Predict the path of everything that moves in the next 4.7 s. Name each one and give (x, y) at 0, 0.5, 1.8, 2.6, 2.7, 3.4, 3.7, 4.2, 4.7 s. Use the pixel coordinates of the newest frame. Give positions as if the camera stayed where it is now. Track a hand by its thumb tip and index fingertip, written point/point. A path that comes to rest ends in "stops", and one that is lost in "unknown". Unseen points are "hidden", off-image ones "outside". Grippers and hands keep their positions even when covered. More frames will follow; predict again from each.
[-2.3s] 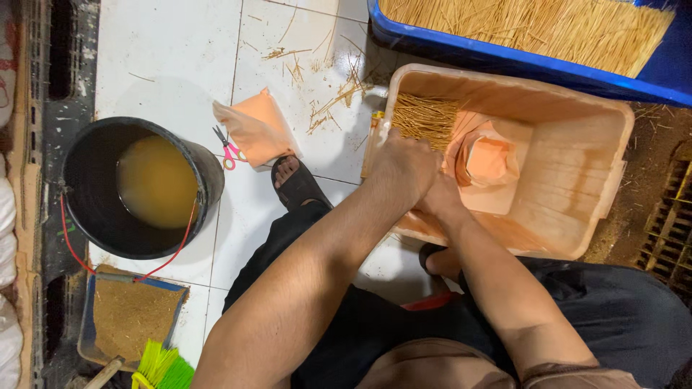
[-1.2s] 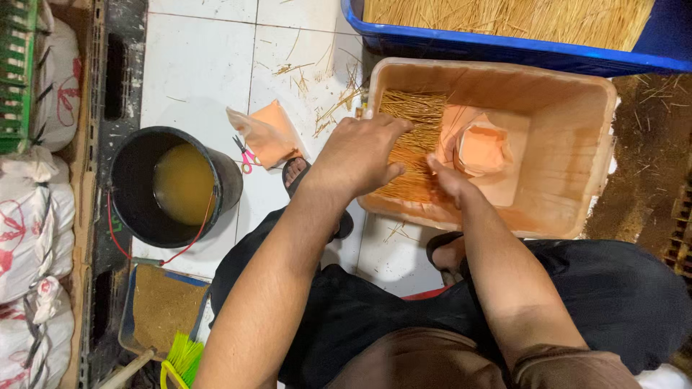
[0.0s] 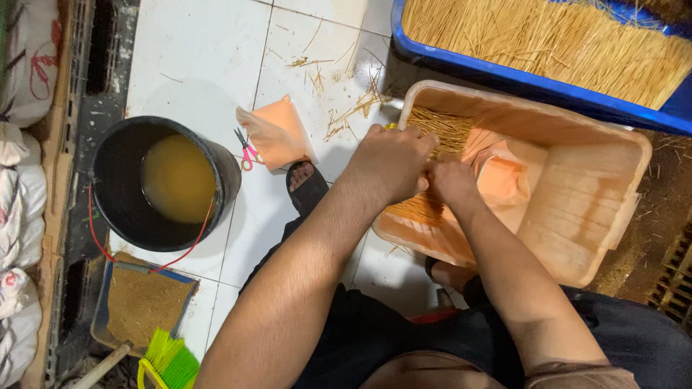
left hand: (422, 187)/(425, 146) (421, 184)/(423, 148) (412, 187)/(415, 144) (412, 185)/(417, 143) (411, 185)/(416, 143) (419, 187)/(425, 141) (417, 188)/(424, 142) (418, 189)/(423, 141) (408, 192)/(422, 142)
right hand: (428, 177)/(432, 172) (426, 158)/(434, 151) (445, 135)/(442, 127) (438, 159)/(435, 154) (448, 161)/(442, 153) (460, 153)/(461, 150) (471, 153)/(457, 157) (456, 174)/(445, 195) (483, 178)/(490, 169)

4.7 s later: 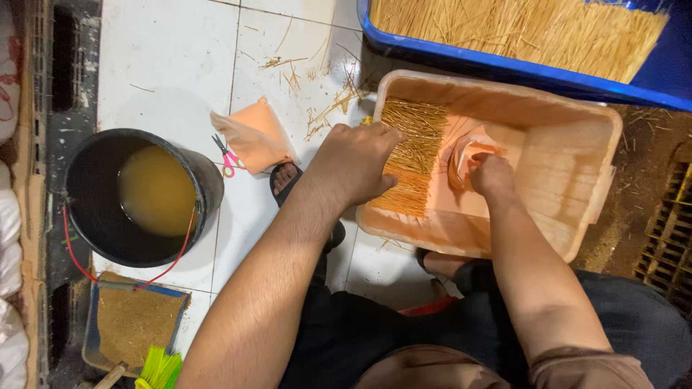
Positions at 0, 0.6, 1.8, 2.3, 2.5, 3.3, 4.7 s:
bundle of thin incense sticks: (407, 158) (413, 152) (418, 161) (420, 164) (411, 165) stops
left hand: (391, 186)/(401, 135) (393, 180)/(401, 132) (396, 177)/(405, 138) (408, 165)/(405, 144) (404, 180)/(407, 136) (394, 182)/(397, 137) (393, 183)/(386, 149)
right hand: (469, 166)/(475, 157) (468, 169)/(470, 160) (411, 151)/(412, 144) (437, 151)/(435, 152) (447, 125)/(446, 118) (473, 166)/(473, 153) (459, 114)/(440, 119)

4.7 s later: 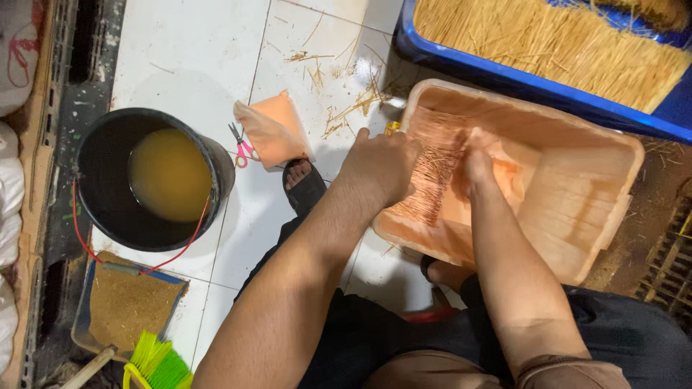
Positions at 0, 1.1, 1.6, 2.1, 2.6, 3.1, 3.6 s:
bundle of thin incense sticks: (430, 170) (427, 174) (427, 166) (432, 155) (435, 160) (435, 169) (433, 169)
left hand: (413, 189)/(409, 156) (412, 198)/(417, 145) (407, 190)/(417, 156) (412, 190)/(419, 168) (410, 186)/(420, 162) (420, 190)/(422, 164) (420, 207)/(421, 167)
right hand: (476, 129)/(456, 132) (449, 186)/(445, 200) (408, 210)/(418, 177) (404, 203)/(406, 191) (415, 213)/(409, 204) (399, 193)/(402, 188) (412, 206)/(421, 201)

